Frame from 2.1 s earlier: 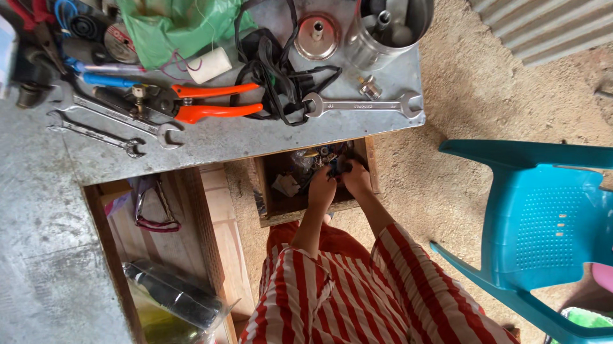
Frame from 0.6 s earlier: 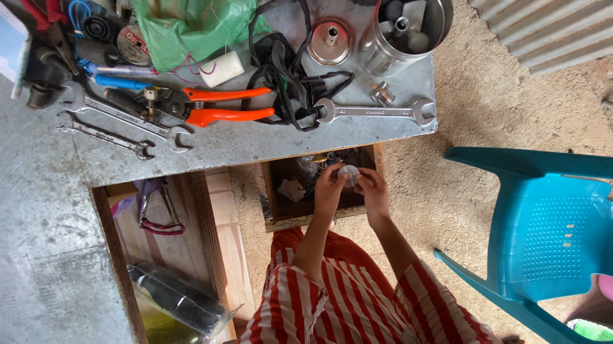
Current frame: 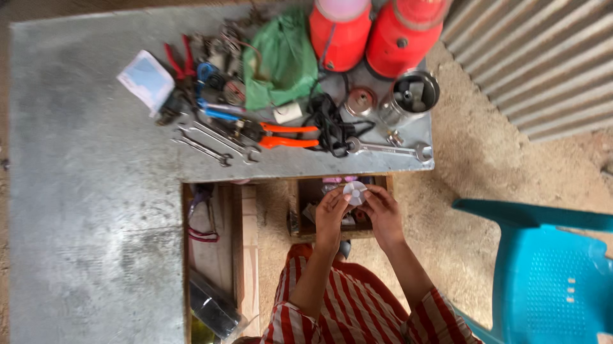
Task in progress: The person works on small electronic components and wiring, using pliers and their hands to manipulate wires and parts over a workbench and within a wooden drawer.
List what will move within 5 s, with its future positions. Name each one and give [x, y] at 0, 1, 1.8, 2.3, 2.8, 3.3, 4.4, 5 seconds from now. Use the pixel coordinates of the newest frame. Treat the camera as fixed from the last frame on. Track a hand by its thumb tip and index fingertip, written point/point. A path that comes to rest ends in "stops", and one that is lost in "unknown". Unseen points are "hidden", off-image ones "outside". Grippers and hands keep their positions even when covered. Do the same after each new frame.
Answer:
white round plastic impeller: [354, 193] [332, 101] stops
left hand: [348, 193]/[350, 188] [304, 123]/[310, 111] [309, 130]/[317, 119] [341, 187]/[349, 182] [340, 224]/[345, 220] [346, 211]/[347, 206] [358, 209]/[356, 195] [359, 214]/[354, 203]
right hand: [369, 193]/[365, 188] [341, 104]/[346, 97] [345, 114]/[344, 111] [371, 189]/[366, 183] [363, 225]/[359, 222] [359, 211]/[358, 203] [362, 205]/[358, 202] [361, 219]/[361, 207]

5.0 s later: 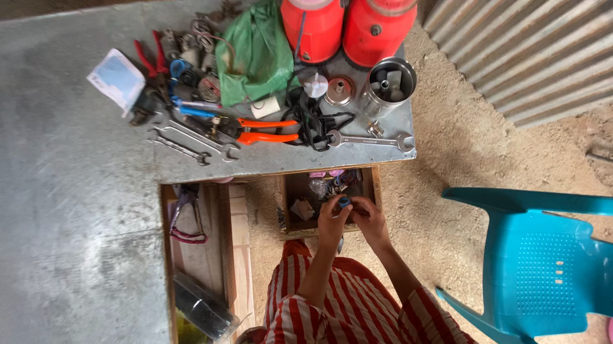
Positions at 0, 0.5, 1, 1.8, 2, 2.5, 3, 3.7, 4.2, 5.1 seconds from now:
small blue-capped valve part: [343, 204] [346, 183] [334, 120] [325, 117] [320, 122] [325, 119] stops
left hand: [351, 209]/[345, 198] [348, 187]/[341, 172] [329, 142]/[331, 129] [322, 131]/[324, 120] [323, 141]/[325, 128] [336, 191]/[342, 186] [338, 220]/[340, 218] [326, 210]/[324, 206] [321, 208]/[321, 203] [336, 222]/[331, 214]
right hand: [352, 214]/[352, 201] [357, 194]/[354, 188] [343, 136]/[342, 127] [341, 131]/[337, 117] [343, 142]/[341, 127] [359, 201]/[352, 191] [353, 221]/[351, 216] [337, 214]/[345, 206] [334, 215]/[346, 190] [338, 215]/[327, 208]

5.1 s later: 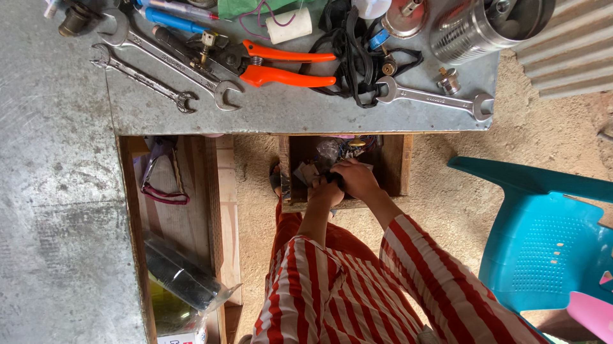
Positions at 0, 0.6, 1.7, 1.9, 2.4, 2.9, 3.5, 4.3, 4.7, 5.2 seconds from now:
slim black handle piece: [334, 179] hidden [334, 175] [330, 184] [296, 154] [271, 78] [259, 53] [244, 47] [250, 34] [250, 34]
left hand: [341, 189]/[335, 177] [338, 185]/[336, 178] [329, 177]/[329, 166] [319, 175]/[319, 166] [278, 141]/[277, 128] [240, 104]/[236, 70] [234, 76]/[242, 50] [239, 92]/[248, 63] [257, 101]/[268, 74] [317, 155]/[329, 132]
right hand: [345, 181]/[333, 171] [346, 178]/[341, 172] [342, 187]/[340, 175] [341, 194]/[336, 179] [310, 171]/[305, 150] [308, 97]/[299, 85] [283, 60]/[281, 50] [290, 79]/[275, 65] [311, 86]/[298, 72] [370, 150]/[357, 143]

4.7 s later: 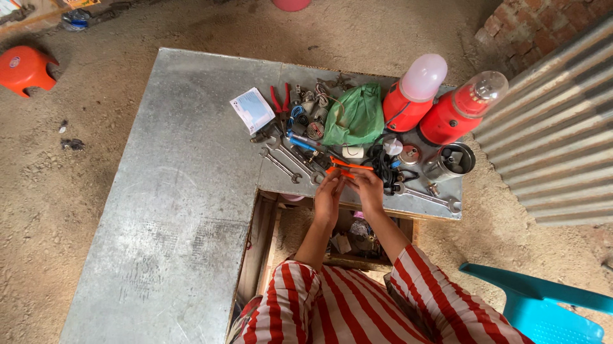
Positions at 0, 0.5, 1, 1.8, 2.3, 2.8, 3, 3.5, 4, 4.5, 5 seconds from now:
blue wire bundle with components: hidden hidden hidden hidden hidden hidden hidden [380, 230] [371, 234] [370, 238] [376, 235]
left hand: [333, 180]/[338, 170] [357, 205]/[362, 197] [362, 239]/[364, 235] [375, 236]/[377, 233] [373, 238]/[374, 234] [368, 240]/[369, 236] [367, 241]/[369, 238] [365, 241]/[365, 238] [358, 231]/[366, 231] [364, 239]/[366, 240] [372, 232]/[372, 227]
right hand: [357, 177]/[352, 171] [381, 207]/[375, 203] [377, 242]/[372, 239] [379, 236]/[383, 227] [376, 233]/[384, 219] [373, 235]/[378, 219] [371, 240]/[374, 231] [372, 240]/[374, 235] [376, 248]/[376, 242] [389, 259]/[388, 243] [403, 241]/[401, 232]

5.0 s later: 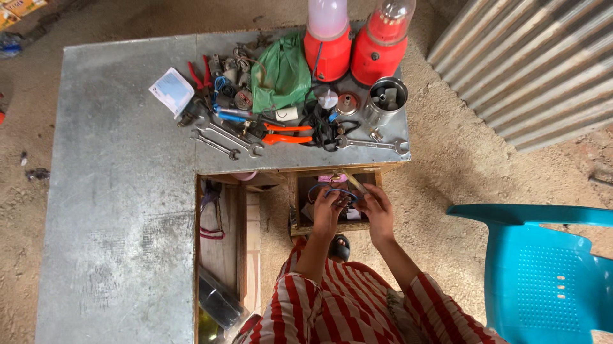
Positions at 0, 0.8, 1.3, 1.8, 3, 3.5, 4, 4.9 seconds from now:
blue wire bundle with components: [340, 194] [333, 153] [309, 128] [282, 124] [205, 93] [215, 88] [211, 85] [212, 107]
left hand: [336, 192]/[336, 187] [320, 154]/[324, 145] [289, 129]/[289, 117] [266, 124]/[266, 112] [186, 105]/[184, 96] [189, 89]/[189, 78] [197, 97]/[188, 85] [337, 202]/[331, 188]
right hand: [368, 195]/[365, 186] [357, 161]/[357, 151] [334, 135]/[332, 127] [288, 125]/[284, 118] [208, 83]/[204, 79] [213, 81]/[210, 74] [218, 93]/[216, 78] [341, 205]/[347, 194]

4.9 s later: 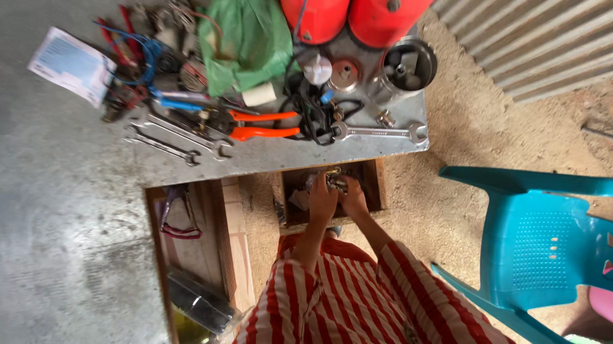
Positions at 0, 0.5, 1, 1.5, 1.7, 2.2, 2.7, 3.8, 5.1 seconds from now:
bunch of metal parts with white tag: [335, 182] [334, 178] [332, 181] [333, 183] [334, 183] [336, 179] [355, 219] [211, 107] [176, 67]
left hand: [332, 188]/[324, 171] [328, 194]/[317, 175] [329, 196]/[325, 185] [326, 194]/[326, 182] [325, 193]/[328, 184] [334, 181]/[329, 173] [345, 215]/[352, 206] [192, 115]/[189, 93] [134, 55]/[149, 39]
right hand: [337, 188]/[343, 175] [343, 184]/[347, 161] [336, 189]/[341, 172] [337, 196]/[338, 178] [338, 194]/[338, 182] [337, 186]/[337, 178] [351, 222]/[347, 205] [216, 116]/[211, 104] [199, 76]/[192, 43]

